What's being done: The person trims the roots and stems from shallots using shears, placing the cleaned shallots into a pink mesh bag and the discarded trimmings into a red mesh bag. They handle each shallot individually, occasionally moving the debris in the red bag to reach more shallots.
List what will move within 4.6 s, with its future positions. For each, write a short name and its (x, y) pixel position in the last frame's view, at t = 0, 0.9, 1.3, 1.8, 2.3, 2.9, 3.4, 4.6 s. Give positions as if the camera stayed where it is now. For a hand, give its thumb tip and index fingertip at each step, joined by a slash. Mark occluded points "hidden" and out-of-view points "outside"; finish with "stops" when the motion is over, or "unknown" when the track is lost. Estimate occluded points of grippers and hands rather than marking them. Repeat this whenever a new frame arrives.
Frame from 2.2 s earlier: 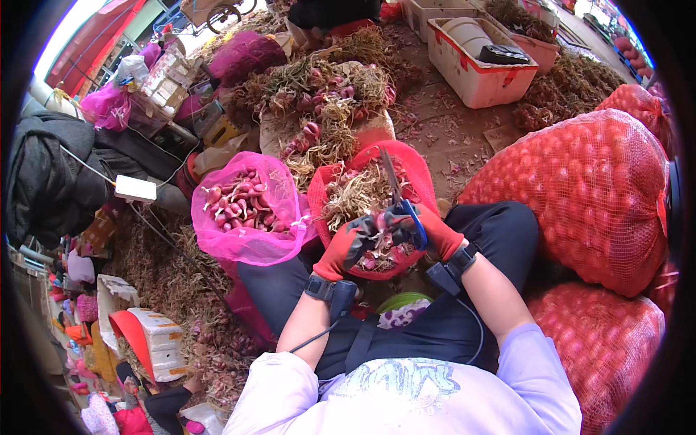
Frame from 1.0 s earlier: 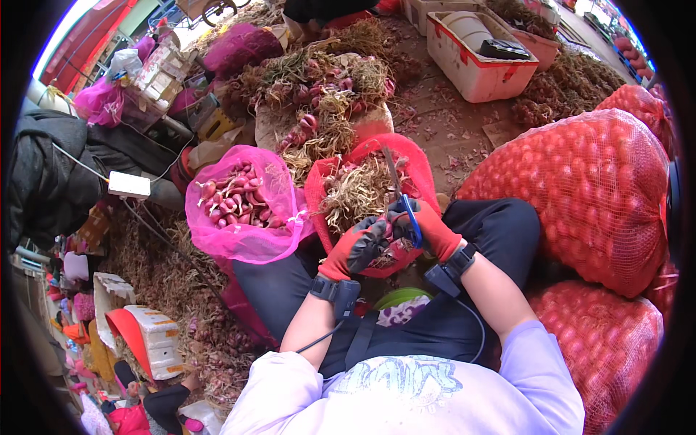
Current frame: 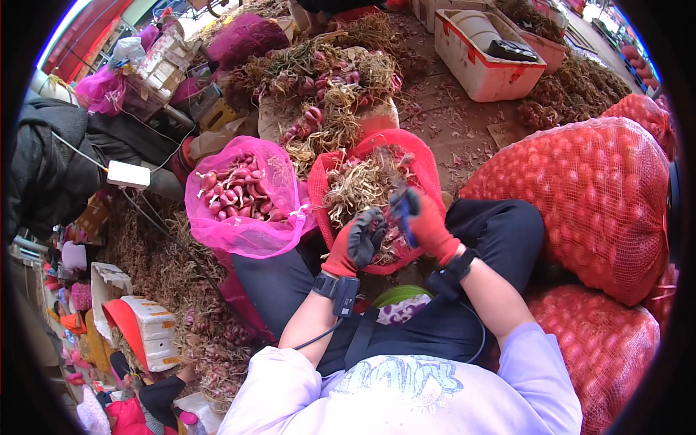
blue-handled shears: (399, 204) (428, 181) (407, 193) (390, 211) (396, 205) (396, 198) (403, 195) (391, 213)
small purple shallot: (380, 222) (383, 214) (348, 204) (333, 200) (322, 195) (360, 216) (382, 215) (352, 209)
left hand: (368, 215)/(374, 211) (380, 216)/(384, 205) (360, 209)/(356, 191) (344, 203)/(341, 188) (315, 197)/(322, 181) (348, 206)/(361, 201) (377, 211)/(390, 213) (350, 210)/(352, 201)
right hand: (397, 211)/(394, 198) (415, 192)/(409, 189) (395, 208)/(393, 200) (386, 232)/(395, 218) (391, 221)/(400, 215) (387, 218)/(391, 208) (395, 208)/(390, 206) (392, 232)/(407, 211)

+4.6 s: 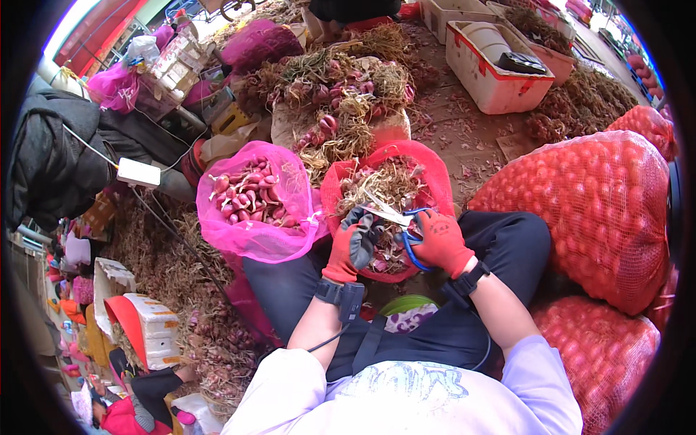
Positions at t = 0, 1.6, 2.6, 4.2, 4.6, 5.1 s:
blue-handled shears: (405, 222) (411, 219) (425, 197) (423, 199) (439, 189) (418, 220)
left hand: (365, 217)/(367, 209) (350, 205)/(364, 208) (399, 241)/(386, 223) (393, 241)/(387, 220) (392, 241)/(381, 217) (341, 197)/(348, 198)
right hand: (405, 241)/(420, 221) (411, 233)/(424, 220) (421, 208)/(434, 214) (425, 211)/(439, 211) (432, 207)/(437, 200) (414, 226)/(414, 243)

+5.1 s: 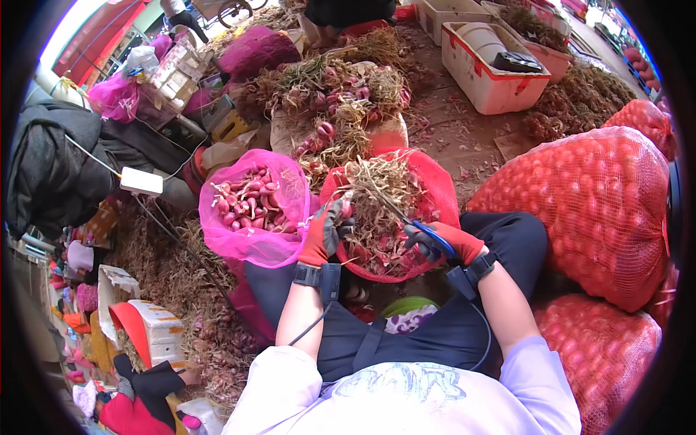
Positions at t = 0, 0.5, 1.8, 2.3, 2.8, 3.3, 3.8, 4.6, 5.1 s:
blue-handled shears: (413, 223) (415, 238) (429, 201) (427, 204) (430, 200) (427, 200) (411, 216) (372, 277) (303, 345)
shallot cluster with dry stem: (346, 208) (340, 225) hidden hidden hidden hidden (381, 221) (363, 217) (329, 217)
left hand: (337, 203)/(345, 203) (349, 238)/(340, 218) (395, 204)/(390, 194) (389, 212)/(383, 210) (405, 213)/(401, 207) (420, 235)/(393, 206) (380, 226)/(386, 215) (341, 221)/(357, 216) (339, 224)/(358, 224)
right hand: (409, 229)/(410, 246) (415, 247)/(427, 262) (414, 206)/(412, 200) (416, 208)/(415, 195) (420, 204)/(418, 195) (420, 208)/(420, 201) (399, 223)/(401, 219) (413, 315)/(421, 302) (359, 396)/(356, 381)

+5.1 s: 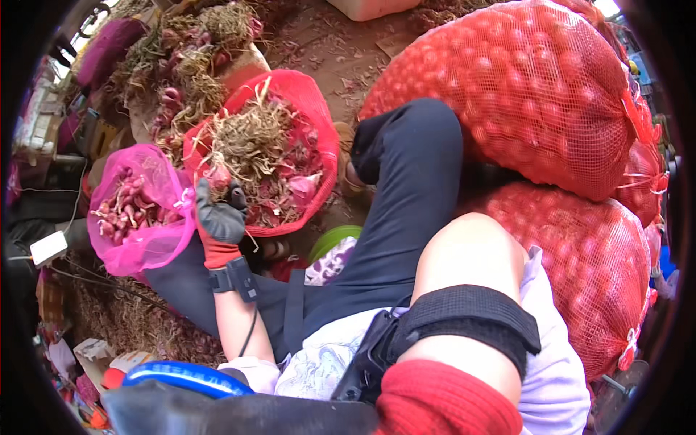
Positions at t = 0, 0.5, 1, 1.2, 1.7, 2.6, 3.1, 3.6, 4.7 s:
blue-handled shears: (179, 378) (240, 371) (153, 350) (204, 176) (283, 137) (283, 146) (297, 143) (291, 154) (310, 116)
shallot cluster with dry stem: (219, 176) (242, 166) (216, 170) (230, 169) (262, 169) (272, 166) (283, 165) (283, 171) (254, 158)
left hand: (231, 180)/(253, 172) (218, 176)/(233, 168) (221, 168)/(233, 154) (229, 185)/(233, 167) (272, 175)/(260, 160) (275, 171)/(277, 159) (291, 178)/(272, 160) (298, 178)/(282, 159) (249, 173)/(240, 160)
right hand: (272, 416)/(254, 406) (296, 428)/(273, 420) (234, 408)/(202, 396) (239, 195)/(235, 169) (275, 156)/(280, 157) (289, 162)/(288, 146) (290, 156)/(290, 152) (288, 168)/(292, 156) (313, 127)/(326, 117)

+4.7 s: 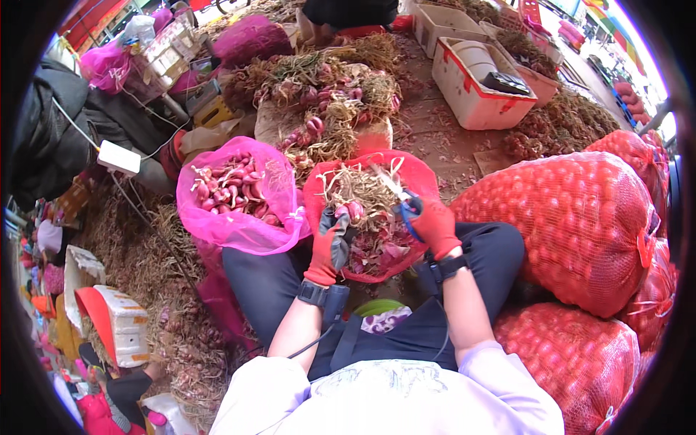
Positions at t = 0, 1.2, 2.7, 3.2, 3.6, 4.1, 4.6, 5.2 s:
blue-handled shears: (402, 197) (407, 197) (387, 238) (376, 240) (371, 240) (382, 247) (377, 247) (389, 238)
shallot cluster with dry stem: (350, 211) (375, 216) (341, 216) (343, 220) (342, 221) (342, 220) (343, 221) (349, 224)
left hand: (341, 221)/(337, 207) (352, 207)/(360, 204) (340, 218)/(339, 202) (339, 221)/(341, 207) (338, 224)/(338, 214) (340, 226)/(338, 211) (344, 230)/(345, 215) (345, 235)/(347, 216)
right hand: (403, 206)/(413, 202) (394, 215)/(387, 211) (377, 249)/(386, 237) (365, 259)/(390, 243) (369, 254)/(385, 250) (374, 262)/(391, 253) (371, 260)/(391, 259) (377, 246)/(380, 247)

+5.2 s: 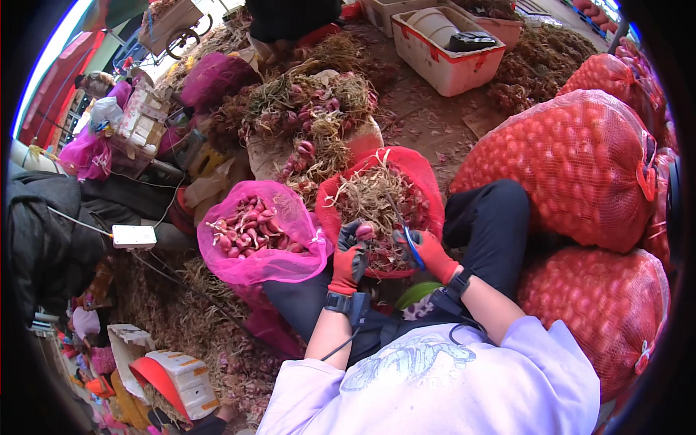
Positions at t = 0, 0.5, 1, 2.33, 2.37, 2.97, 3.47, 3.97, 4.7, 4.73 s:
blue-handled shears: (406, 231) (392, 226) (399, 242) (393, 244) (393, 244) (391, 219) (397, 213) (402, 206) (425, 186) (422, 187)
shallot cluster with dry stem: (365, 231) (370, 231) (353, 226) (352, 224) (352, 224) (374, 238) (382, 226) (392, 219) (403, 210) (401, 213)
left hand: (365, 241)/(362, 224) (360, 233)/(359, 219) (346, 231)/(343, 219) (350, 233)/(338, 216) (350, 233)/(339, 216) (363, 231)/(370, 227) (373, 225)/(373, 222) (389, 225)/(377, 218) (392, 228)/(387, 219) (396, 230)/(390, 218)
right hand: (397, 242)/(400, 241) (387, 233)/(384, 227) (400, 260)/(413, 241) (392, 257)/(409, 251) (393, 257)/(410, 251) (384, 234)/(378, 239) (390, 228)/(388, 226) (392, 218)/(388, 221) (414, 204)/(407, 201) (412, 205)/(405, 202)

